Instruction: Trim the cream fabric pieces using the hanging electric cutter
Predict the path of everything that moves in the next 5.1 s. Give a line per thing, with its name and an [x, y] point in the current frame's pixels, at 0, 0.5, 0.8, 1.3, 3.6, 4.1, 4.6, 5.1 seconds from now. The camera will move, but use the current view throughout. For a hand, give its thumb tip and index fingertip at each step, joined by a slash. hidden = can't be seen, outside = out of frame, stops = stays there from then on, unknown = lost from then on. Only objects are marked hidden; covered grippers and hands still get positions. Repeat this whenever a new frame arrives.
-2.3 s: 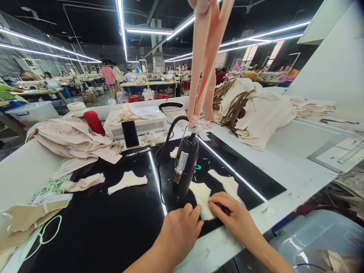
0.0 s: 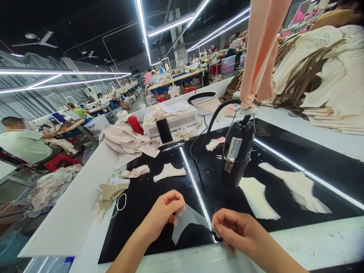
translucent mesh fabric piece: [190, 220] [187, 216] [187, 211] [186, 204] [186, 204] [186, 204] [186, 204] hidden
left hand: [186, 202]/[181, 206] [185, 201]/[183, 205] [178, 193]/[181, 193] [175, 195]/[175, 192] unknown
right hand: [211, 225]/[216, 235] [212, 223]/[214, 231] [214, 213]/[207, 209] [282, 187]/[275, 187] [310, 170]/[312, 169] [305, 170]/[307, 171] [317, 168]/[308, 173] [322, 167]/[310, 171]

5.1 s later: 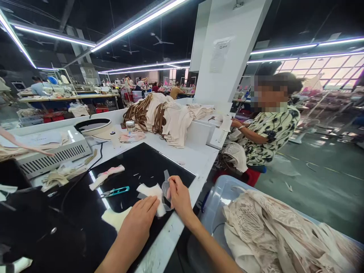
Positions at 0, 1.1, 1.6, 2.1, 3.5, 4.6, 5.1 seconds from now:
translucent mesh fabric piece: [167, 189] hidden outside outside outside hidden outside

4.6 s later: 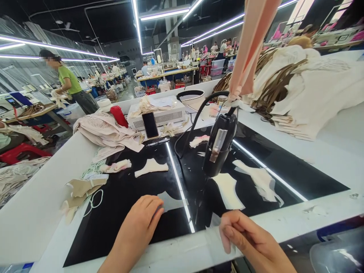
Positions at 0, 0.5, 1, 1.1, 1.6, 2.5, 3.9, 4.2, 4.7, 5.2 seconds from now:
translucent mesh fabric piece: [169, 202] [192, 203] [189, 201] [189, 201] [183, 199] stops
translucent mesh fabric piece: hidden [217, 244] [194, 222] [191, 219] [177, 201] [178, 199] [179, 199] stops
left hand: [161, 208]/[165, 207] [186, 219]/[193, 211] [198, 217]/[191, 224] [194, 210]/[188, 216] [178, 201]/[179, 200] [176, 203]/[179, 209] [178, 202]/[182, 199] [186, 207]/[190, 202] [187, 208]/[190, 201] [190, 209]/[190, 201]

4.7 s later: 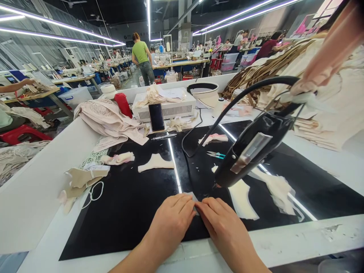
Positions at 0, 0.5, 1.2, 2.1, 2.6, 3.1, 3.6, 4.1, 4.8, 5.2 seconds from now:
black hanging electric cutter: [254, 149] [254, 149] [254, 145] [205, 162] [207, 160] [204, 159] [204, 159] [268, 180] [284, 186] [313, 191]
left hand: [193, 210]/[196, 202] [196, 213]/[196, 203] [204, 223]/[200, 211] [208, 226]/[201, 212] [207, 226]/[201, 212] [208, 225]/[201, 212] [208, 226]/[200, 212] [208, 232]/[203, 214] [206, 230]/[203, 213] [221, 240]/[216, 221]
right hand: [203, 207]/[196, 206] [205, 208]/[197, 206] [248, 173]/[259, 139] [207, 173]/[218, 150] [206, 171]/[218, 149] [202, 169]/[214, 148] [199, 170]/[210, 150] [255, 193]/[265, 162] [246, 197]/[261, 168] [248, 195]/[259, 173]

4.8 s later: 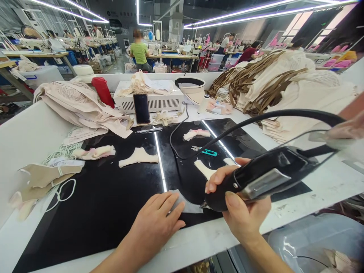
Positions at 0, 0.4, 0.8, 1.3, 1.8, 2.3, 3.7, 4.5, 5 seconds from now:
black hanging electric cutter: [262, 177] [259, 178] [254, 177] [256, 176] [263, 183] [268, 181] [236, 179] [218, 178] [186, 174]
translucent mesh fabric piece: [182, 202] [182, 202] [182, 202] [182, 202] [182, 202] [180, 206] [169, 208] [154, 217] [154, 217]
translucent mesh fabric piece: [182, 202] [182, 202] [182, 202] [182, 202] [182, 202] [180, 206] [169, 208] [154, 217] [154, 217]
left hand: [186, 220]/[184, 204] [199, 228]/[195, 211] [196, 224]/[195, 209] [194, 222]/[196, 210] [194, 223]/[196, 210] [169, 220]/[173, 205] [155, 233]/[160, 219] [153, 233]/[156, 217] [153, 233]/[157, 216]
right hand: [224, 188]/[238, 161] [226, 186]/[236, 165] [218, 183]/[235, 173] [219, 182]/[236, 169] [227, 189]/[240, 171] [228, 197]/[237, 173] [204, 194]/[213, 168] [188, 196]/[198, 168] [155, 195]/[168, 172]

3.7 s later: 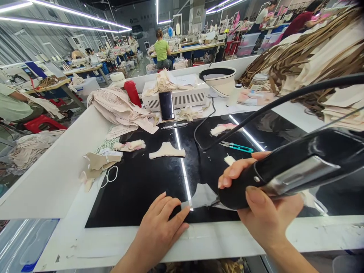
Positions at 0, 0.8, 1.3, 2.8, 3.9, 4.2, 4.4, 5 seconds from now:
black hanging electric cutter: [290, 171] [265, 169] [224, 164] [227, 167] [294, 161] [266, 151] [252, 150] [244, 151]
translucent mesh fabric piece: [203, 196] [191, 200] [191, 200] [191, 200] [206, 203] [209, 202] stops
translucent mesh fabric piece: [203, 196] [191, 200] [191, 200] [191, 200] [206, 203] [209, 202] stops
left hand: [186, 220]/[190, 209] [183, 219]/[185, 206] [184, 219]/[186, 206] [174, 210]/[181, 202] [194, 210]/[201, 197] [198, 221]/[205, 202] stops
right hand: [245, 184]/[256, 159] [228, 185]/[237, 159] [192, 180]/[202, 162] [195, 185]/[204, 164] [250, 176]/[261, 154] [231, 164]/[243, 146] [221, 161]/[232, 144] [214, 162]/[225, 147]

